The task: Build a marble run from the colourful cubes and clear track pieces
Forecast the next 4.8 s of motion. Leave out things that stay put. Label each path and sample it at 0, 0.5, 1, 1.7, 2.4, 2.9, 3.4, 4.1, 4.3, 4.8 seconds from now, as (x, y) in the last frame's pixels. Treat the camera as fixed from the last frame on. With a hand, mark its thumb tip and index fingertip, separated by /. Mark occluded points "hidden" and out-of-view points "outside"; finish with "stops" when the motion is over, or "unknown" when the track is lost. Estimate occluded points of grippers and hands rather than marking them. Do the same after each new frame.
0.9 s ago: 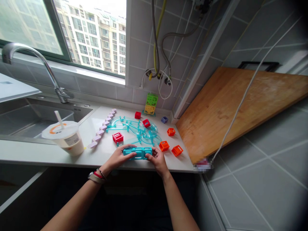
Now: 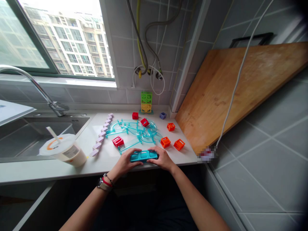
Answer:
red cube: (135, 116) (135, 116) (135, 116) (135, 116) (136, 115) (136, 115) (135, 117) (134, 122) (131, 144) (142, 192)
red cube: (144, 123) (144, 123) (144, 123) (144, 123) (144, 123) (141, 115) (135, 115) (122, 117) (115, 142) (120, 190)
left hand: (143, 163)/(141, 152) (148, 170)/(146, 141) (148, 171)/(149, 142) (138, 150)/(140, 140) (144, 122)/(143, 117) (140, 113)/(139, 112) unknown
right hand: (148, 162)/(147, 151) (144, 165)/(142, 147) (144, 165)/(143, 147) (152, 157)/(154, 142) (153, 157)/(152, 145) (154, 158)/(152, 146) (154, 158)/(151, 147) (154, 157)/(151, 146) (153, 157)/(153, 146) (145, 215)/(149, 175)

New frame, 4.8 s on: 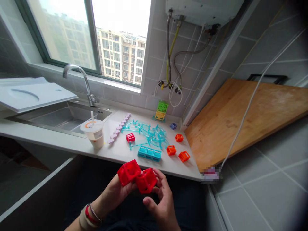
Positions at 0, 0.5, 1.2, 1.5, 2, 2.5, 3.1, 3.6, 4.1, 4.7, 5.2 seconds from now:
red cube: (146, 181) (167, 172) (166, 183) (158, 181) (154, 180) (152, 186) (158, 182) (157, 180) (154, 183) stops
red cube: (129, 173) (130, 167) (132, 179) (136, 177) (140, 176) (140, 178) (142, 180) (141, 179) (139, 181) stops
left hand: (131, 171)/(136, 170) (131, 169)/(137, 168) (134, 179)/(123, 196) (137, 174)/(138, 186) (139, 170)/(144, 174) (141, 177)/(143, 172) (142, 188)/(145, 172) (145, 187)/(144, 174) (146, 191)/(145, 176) (146, 189)/(145, 175) (146, 195)/(145, 176)
right hand: (146, 198)/(154, 171) (174, 171)/(165, 171) (167, 195)/(169, 175) (157, 195)/(162, 175) (149, 192)/(153, 173) (142, 198)/(149, 182) (147, 195)/(153, 183) (149, 189)/(150, 182) (145, 193)/(148, 182) (145, 194)/(151, 184) (145, 195)/(153, 187)

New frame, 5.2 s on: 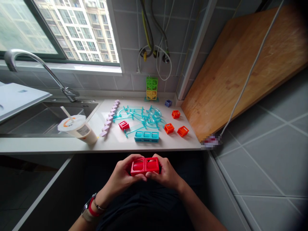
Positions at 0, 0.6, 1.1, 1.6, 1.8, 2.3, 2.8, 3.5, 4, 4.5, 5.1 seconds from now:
red cube: (152, 166) (155, 166) (172, 149) (176, 140) (177, 137) (177, 137) (176, 140) (175, 140) (180, 141) (177, 146) (164, 161)
red cube: (138, 166) (142, 166) (162, 145) (169, 136) (169, 135) (169, 136) (169, 137) (168, 137) (173, 140) (171, 141) (153, 161)
red cube: (124, 126) (124, 126) (124, 126) (124, 126) (124, 126) (117, 121) (115, 122) (121, 130) (126, 148) (131, 152) (139, 161)
left hand: (146, 178)/(143, 160) (148, 177)/(145, 158) (150, 168)/(145, 142) (127, 132)/(123, 122) (126, 127)/(120, 119) (121, 126)/(113, 116) (120, 125)/(111, 120) (123, 135)/(119, 125) (124, 153)/(126, 140) (131, 159)/(134, 145) (137, 166)/(141, 150)
right hand: (145, 178)/(153, 168) (149, 177)/(151, 159) (166, 153)/(168, 144) (172, 140)/(173, 131) (172, 146)/(170, 140) (171, 145)/(169, 141) (174, 143)/(176, 135) (171, 141)/(175, 132) (174, 140)/(175, 134) (172, 140)/(170, 132) (160, 167)/(149, 154)

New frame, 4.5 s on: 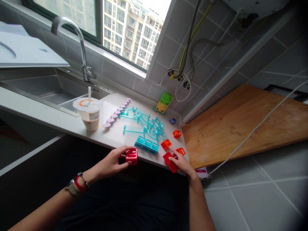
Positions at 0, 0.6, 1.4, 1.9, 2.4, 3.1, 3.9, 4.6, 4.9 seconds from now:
teal three-cube block: (147, 145) (147, 145) (147, 145) (147, 145) (147, 145) (150, 140) (139, 137) (141, 137) (142, 137)
red cube: (173, 166) (165, 177) (161, 180) (164, 180) (161, 179) (176, 171) (168, 156) (163, 156) (156, 149)
red cube: (168, 158) (154, 173) (151, 176) (153, 175) (154, 173) (177, 162) (170, 149) (165, 148) (157, 143)
red cube: (131, 156) (142, 168) (143, 172) (148, 171) (155, 169) (184, 154) (176, 142) (173, 142) (164, 137)
left hand: (130, 162)/(137, 150) (136, 173)/(145, 158) (133, 177)/(145, 164) (136, 179)/(146, 164) (140, 179)/(151, 160) (153, 141)/(154, 134) (140, 134)/(142, 137) (143, 135)/(142, 133) (143, 140)/(142, 131)
right hand: (170, 158)/(170, 150) (158, 182)/(154, 165) (151, 187)/(152, 166) (151, 187)/(153, 167) (152, 183)/(155, 165) (182, 162)/(176, 157) (175, 148)/(169, 146) (168, 149)/(166, 144) (158, 146)/(159, 138)

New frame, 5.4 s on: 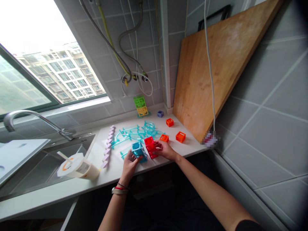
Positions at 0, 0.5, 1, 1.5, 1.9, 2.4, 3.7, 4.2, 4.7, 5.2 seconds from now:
orange cube: (164, 139) (164, 139) (164, 139) (164, 139) (164, 139) (164, 139) (165, 140) (171, 147) (173, 144) (172, 144)
left hand: (142, 157)/(138, 149) (143, 156)/(139, 149) (140, 154)/(139, 149) (146, 160)/(142, 151) (145, 159)/(140, 147) (128, 145)/(140, 139) (169, 185)/(172, 183) (173, 153)/(167, 140) (173, 148)/(171, 136) (173, 148)/(170, 137)
right hand: (153, 153)/(152, 143) (152, 155)/(149, 144) (152, 155)/(149, 144) (152, 157)/(149, 145) (152, 152)/(149, 141) (154, 138)/(144, 136) (163, 143)/(166, 133) (173, 153)/(172, 143) (180, 138)/(180, 130) (184, 135)/(183, 129)

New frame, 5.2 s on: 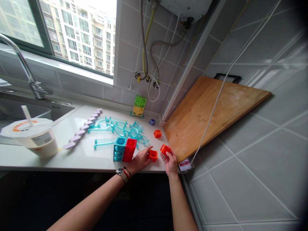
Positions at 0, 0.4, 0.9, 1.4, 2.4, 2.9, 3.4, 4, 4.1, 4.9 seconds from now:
orange cube: (166, 151) (159, 153) (157, 151) (157, 152) (157, 152) stops
orange cube: (157, 133) (157, 133) (157, 133) (157, 133) (157, 133) (157, 133) (157, 133) (157, 133) (157, 134) (164, 149)
right hand: (167, 152)/(168, 146) (159, 158)/(160, 148) (155, 159)/(160, 150) (154, 160)/(159, 149) (156, 158)/(158, 148) (156, 158)/(158, 148) (156, 158)/(159, 148) (162, 138)/(164, 137) (158, 135)/(162, 132) (164, 152)/(168, 144)

